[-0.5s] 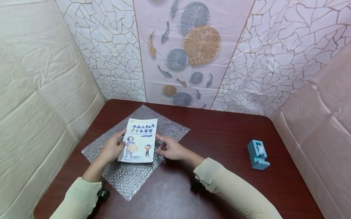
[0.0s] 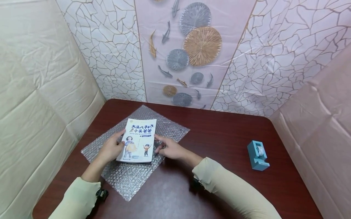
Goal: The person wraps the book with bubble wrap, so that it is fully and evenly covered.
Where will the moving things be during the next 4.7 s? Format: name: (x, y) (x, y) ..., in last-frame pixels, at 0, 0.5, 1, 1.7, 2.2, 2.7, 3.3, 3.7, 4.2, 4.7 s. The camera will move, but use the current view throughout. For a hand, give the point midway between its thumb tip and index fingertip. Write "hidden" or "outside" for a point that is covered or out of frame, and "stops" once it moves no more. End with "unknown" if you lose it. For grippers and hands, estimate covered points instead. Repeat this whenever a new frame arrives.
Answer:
left hand: (128, 135) (129, 136) (130, 136) (132, 138) (134, 142) (134, 142) (134, 142) (134, 142) (135, 143) (135, 129)
right hand: (160, 143) (160, 143) (161, 143) (159, 144) (158, 144) (156, 146) (154, 150) (152, 152) stops

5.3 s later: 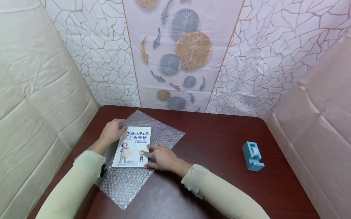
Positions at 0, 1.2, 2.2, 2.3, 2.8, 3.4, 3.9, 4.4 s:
left hand: (129, 123) (131, 120) (130, 117) (130, 117) (132, 116) (135, 114) (134, 118) (136, 125)

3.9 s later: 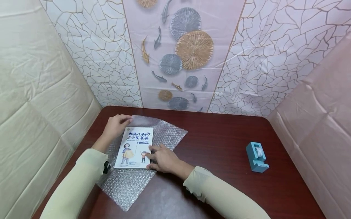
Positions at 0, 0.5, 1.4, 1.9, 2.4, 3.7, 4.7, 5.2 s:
left hand: (136, 119) (138, 125) (140, 137) (139, 139) stops
right hand: (150, 160) (150, 160) (149, 159) (150, 160) (150, 160) (150, 159) (148, 149) (148, 149)

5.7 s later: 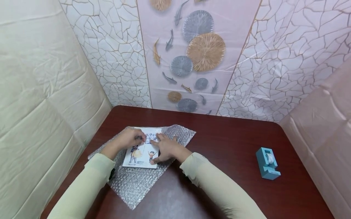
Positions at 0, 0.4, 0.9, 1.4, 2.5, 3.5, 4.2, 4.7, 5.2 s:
left hand: (148, 141) (148, 142) (150, 148) (147, 165) (138, 193) (134, 199) (135, 204) (132, 198) unknown

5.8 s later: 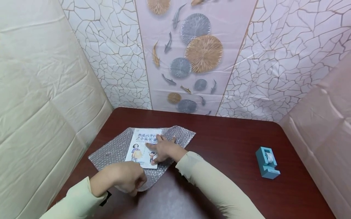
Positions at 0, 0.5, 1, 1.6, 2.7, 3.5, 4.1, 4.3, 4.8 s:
clear bubble wrap sheet: (141, 157) (141, 153) (142, 152) stops
left hand: (138, 190) (145, 172) (148, 159) (147, 150) (152, 139) stops
right hand: (152, 152) (153, 152) (153, 153) (154, 153) (156, 153) (158, 152) (157, 150) (157, 146) (153, 144)

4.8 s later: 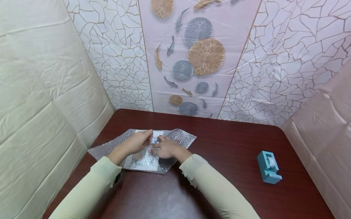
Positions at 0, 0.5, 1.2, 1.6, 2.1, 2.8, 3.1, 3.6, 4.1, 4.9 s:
left hand: (153, 140) (153, 141) (152, 142) (152, 142) (152, 143) (150, 152) (150, 154) (150, 153) (150, 153) (117, 146)

